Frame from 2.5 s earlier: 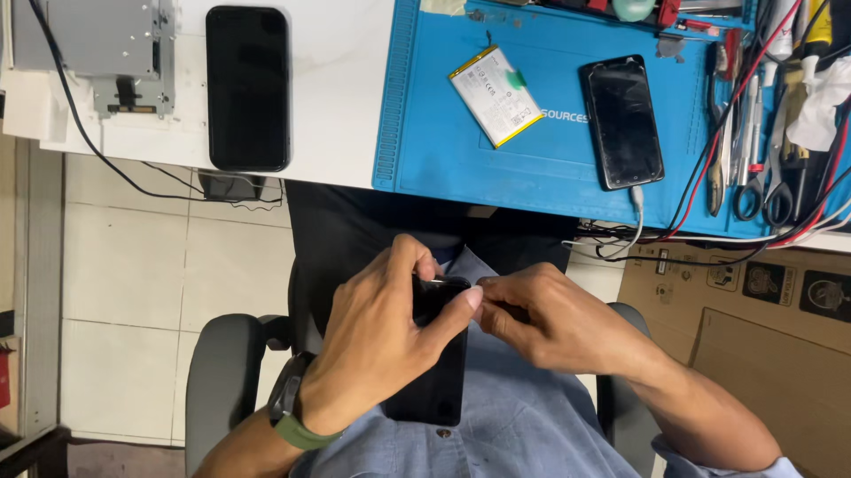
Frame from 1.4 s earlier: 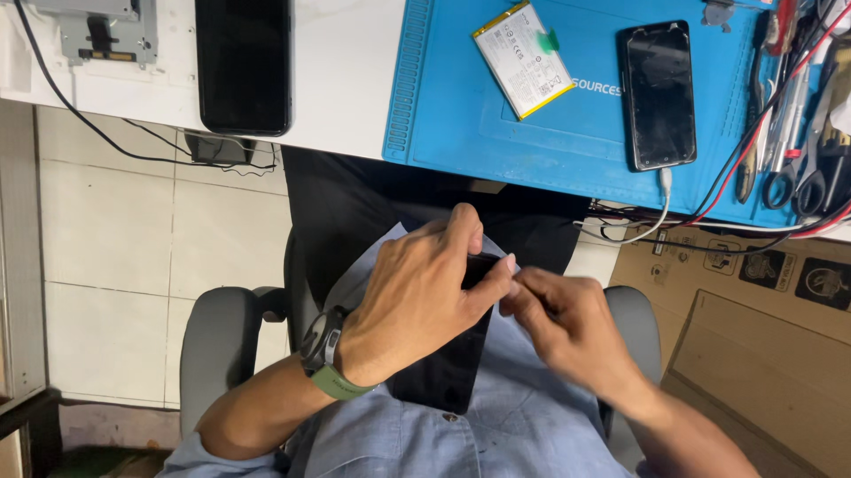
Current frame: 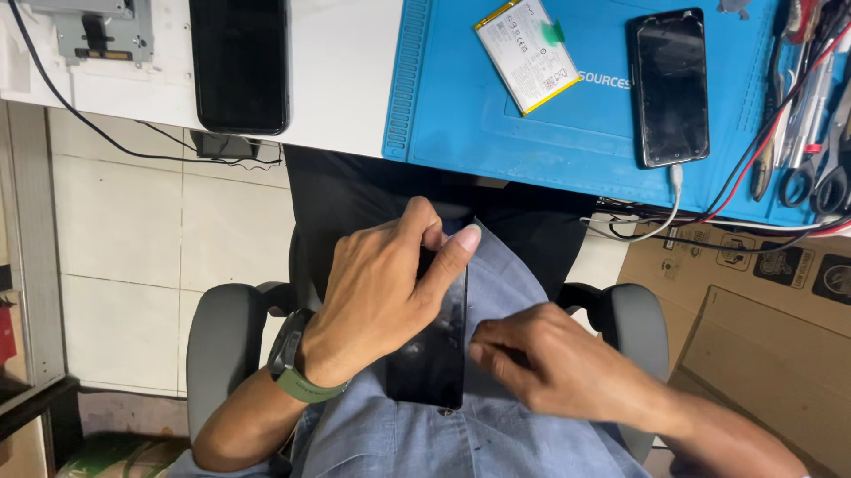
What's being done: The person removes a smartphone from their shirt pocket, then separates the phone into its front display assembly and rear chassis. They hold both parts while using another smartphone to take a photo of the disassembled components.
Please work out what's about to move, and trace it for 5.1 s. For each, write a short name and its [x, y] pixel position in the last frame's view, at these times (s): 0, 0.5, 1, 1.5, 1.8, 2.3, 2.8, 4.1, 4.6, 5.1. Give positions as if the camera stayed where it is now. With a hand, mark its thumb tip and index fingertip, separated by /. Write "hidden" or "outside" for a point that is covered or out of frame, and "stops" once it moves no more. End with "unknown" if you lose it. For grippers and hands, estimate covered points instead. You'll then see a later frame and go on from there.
phone display assembly: [429, 332] [405, 308] [437, 334] [446, 341] [441, 338] [445, 338] [441, 327] [445, 329] [500, 310] [497, 308]
phone rear chassis: [429, 332] [405, 308] [437, 334] [446, 341] [441, 338] [445, 338] [441, 327] [445, 329] [500, 310] [497, 308]
left hand: [469, 245]/[432, 255] [396, 233]/[352, 245] [438, 372]/[425, 298] [446, 377]/[439, 324] [445, 378]/[422, 315] [454, 377]/[424, 316] [476, 371]/[445, 303] [480, 375]/[450, 313] [540, 341]/[502, 253] [545, 339]/[485, 266]
right hand: [476, 359]/[497, 383] [479, 372]/[510, 384] [497, 326]/[521, 342] [496, 341]/[503, 367] [487, 345]/[493, 376] [488, 343]/[500, 376] [511, 335]/[501, 371] [496, 371]/[520, 385] [556, 310]/[580, 333] [546, 301]/[574, 314]

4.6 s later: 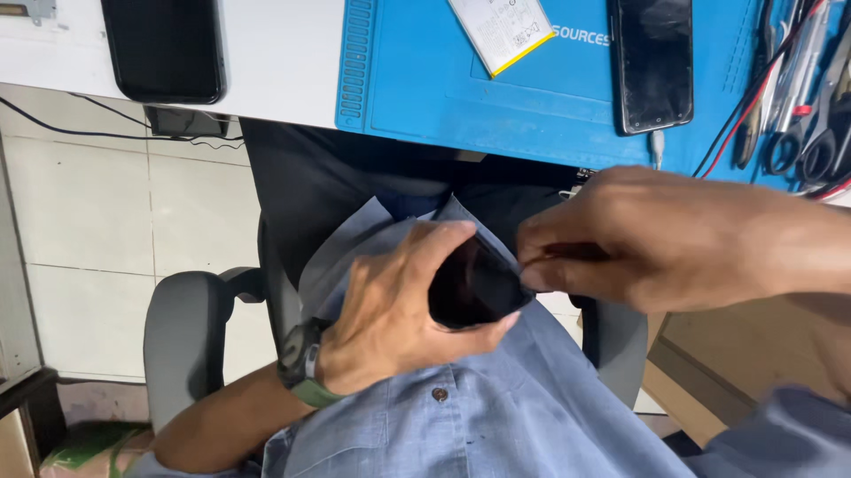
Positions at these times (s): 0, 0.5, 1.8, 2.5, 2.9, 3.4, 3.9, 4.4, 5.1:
phone display assembly: [468, 289] [466, 287] [421, 280] [430, 303] [437, 297] [439, 306] [442, 298] [448, 290] [437, 289]
phone rear chassis: [468, 289] [466, 287] [421, 280] [430, 303] [437, 297] [439, 306] [442, 298] [448, 290] [437, 289]
thin clear plastic pry sheet: hidden hidden hidden hidden hidden [512, 318] [505, 311] [519, 302] [504, 292]
left hand: [511, 322]/[468, 228] [517, 319]/[453, 243] [407, 236]/[400, 210] [431, 280]/[415, 239] [444, 325]/[419, 266] [451, 348]/[424, 283] [447, 334]/[424, 270] [453, 311]/[427, 259] [445, 311]/[424, 255]
right hand: [528, 288]/[553, 312] [517, 279]/[548, 292] [458, 348]/[458, 361] [493, 301]/[494, 310] [489, 337]/[500, 346] [530, 350]/[533, 356] [512, 340]/[524, 340] [533, 329]/[563, 349] [512, 316]/[524, 333]

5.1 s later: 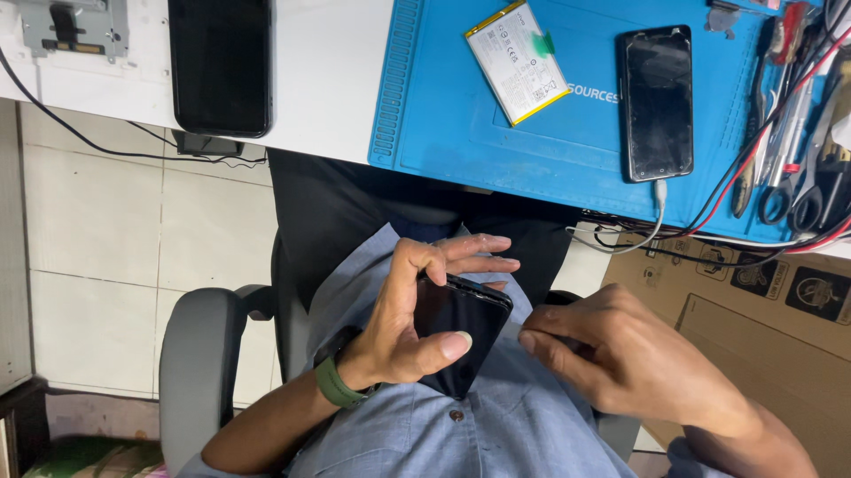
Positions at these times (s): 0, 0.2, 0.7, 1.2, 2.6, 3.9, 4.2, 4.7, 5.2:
phone display assembly: [459, 325] [456, 326] [452, 326] [451, 347] [434, 347] [423, 341] [430, 345] [413, 334] [407, 337]
phone rear chassis: [459, 325] [456, 326] [452, 326] [451, 347] [434, 347] [423, 341] [430, 345] [413, 334] [407, 337]
thin clear plastic pry sheet: [515, 328] hidden hidden hidden [498, 326] [478, 333] [483, 328] hidden hidden
left hand: [467, 347]/[445, 292] [461, 341]/[438, 290] [460, 340]/[436, 286] [457, 358]/[435, 304] [436, 341]/[422, 290] [423, 331]/[412, 282] [431, 337]/[421, 285] [409, 314]/[402, 274] [395, 309]/[387, 276]
right hand: [523, 352]/[532, 368] [505, 349]/[530, 371] [484, 351]/[512, 371] [494, 366]/[512, 384] [515, 345]/[545, 366] [487, 350]/[490, 359] [495, 345]/[507, 359] [460, 375]/[475, 392] [521, 156]/[516, 136]

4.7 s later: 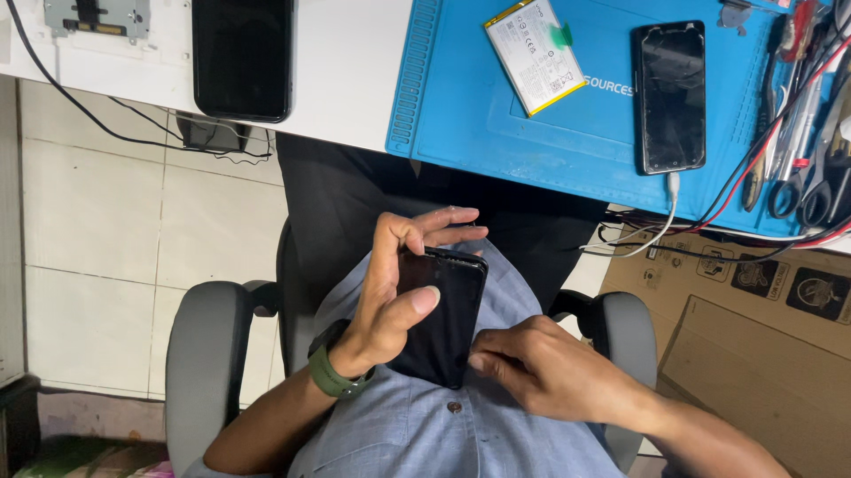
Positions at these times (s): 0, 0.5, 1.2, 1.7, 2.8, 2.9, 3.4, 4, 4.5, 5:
phone display assembly: [437, 319] [430, 322] [368, 339] [305, 377] [396, 322] [395, 322] [387, 339] [411, 309] [409, 316] [420, 316]
phone rear chassis: [437, 319] [430, 322] [368, 339] [305, 377] [396, 322] [395, 322] [387, 339] [411, 309] [409, 316] [420, 316]
thin clear plastic pry sheet: hidden hidden hidden [376, 394] hidden hidden [457, 367] hidden hidden hidden
left hand: [436, 297]/[424, 261] [420, 292]/[408, 262] [339, 311]/[337, 283] [252, 370]/[262, 330] [373, 287]/[364, 264] [370, 290]/[360, 267] [354, 319]/[339, 292] [449, 281]/[378, 252] [445, 291]/[387, 261] [456, 297]/[402, 274]
right hand: [475, 366]/[490, 383] [536, 149]/[532, 129] [561, 158]/[563, 173] [333, 222]/[292, 192] [544, 142]/[546, 140] [533, 154]/[531, 159] [333, 173]/[337, 174] [558, 233]/[563, 211] [468, 364]/[465, 358] [464, 339]/[472, 350]

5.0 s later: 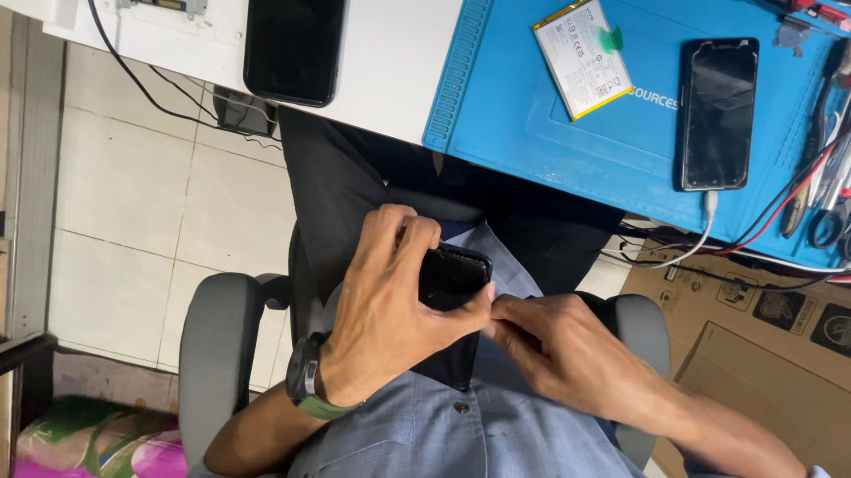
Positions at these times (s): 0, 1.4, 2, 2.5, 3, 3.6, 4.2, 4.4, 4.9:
phone display assembly: [449, 308] [459, 310] [452, 313] [445, 308] [445, 313] [458, 320] [450, 325] [449, 325] [454, 333]
phone rear chassis: [449, 308] [459, 310] [452, 313] [445, 308] [445, 313] [458, 320] [450, 325] [449, 325] [454, 333]
left hand: [487, 293]/[435, 264] [496, 295]/[443, 266] [484, 299]/[436, 264] [481, 289]/[428, 265] [477, 292]/[427, 265] [494, 300]/[445, 263] [484, 309]/[435, 270] [484, 308]/[434, 271] [490, 317]/[442, 279]
right hand: [488, 337]/[495, 349] [497, 343]/[524, 359] [507, 340]/[518, 360] [490, 354]/[497, 368] [479, 362]/[478, 372] [524, 363]/[534, 387] [496, 362]/[496, 366] [495, 356]/[504, 372] [504, 349]/[516, 361]

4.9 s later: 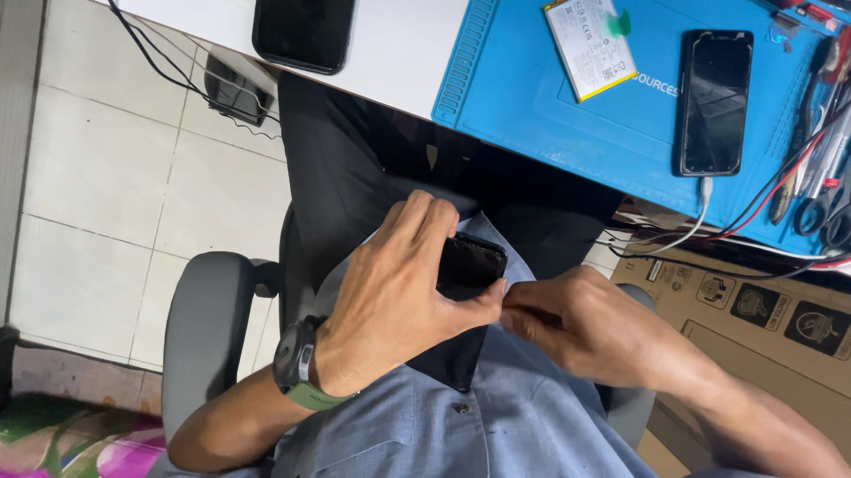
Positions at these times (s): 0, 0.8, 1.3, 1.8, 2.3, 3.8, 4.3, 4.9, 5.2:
phone display assembly: [461, 303] [456, 296] [455, 296] [451, 292] [455, 292] [425, 264] [298, 182] [474, 66] [492, 52]
phone rear chassis: [461, 303] [456, 296] [455, 296] [451, 292] [455, 292] [636, 170] [729, 116] [765, 121] [728, 116]
thin clear plastic pry sheet: hidden hidden hidden hidden hidden [597, 184] [700, 121] [756, 127] [731, 121]
left hand: [497, 287]/[451, 248] [493, 281]/[443, 243] [492, 278]/[443, 241] [482, 272]/[438, 239] [486, 272]/[441, 237] [461, 327]/[352, 155] [257, 279]/[252, 84] [372, 17]/outside [393, 1]/outside
right hand: [507, 324]/[518, 337] [495, 319]/[514, 337] [492, 325]/[504, 341] [480, 330]/[482, 343] [488, 334]/[489, 350] [602, 227]/[608, 230] [697, 172]/[688, 181] [733, 189]/[721, 180] [714, 180]/[705, 162]

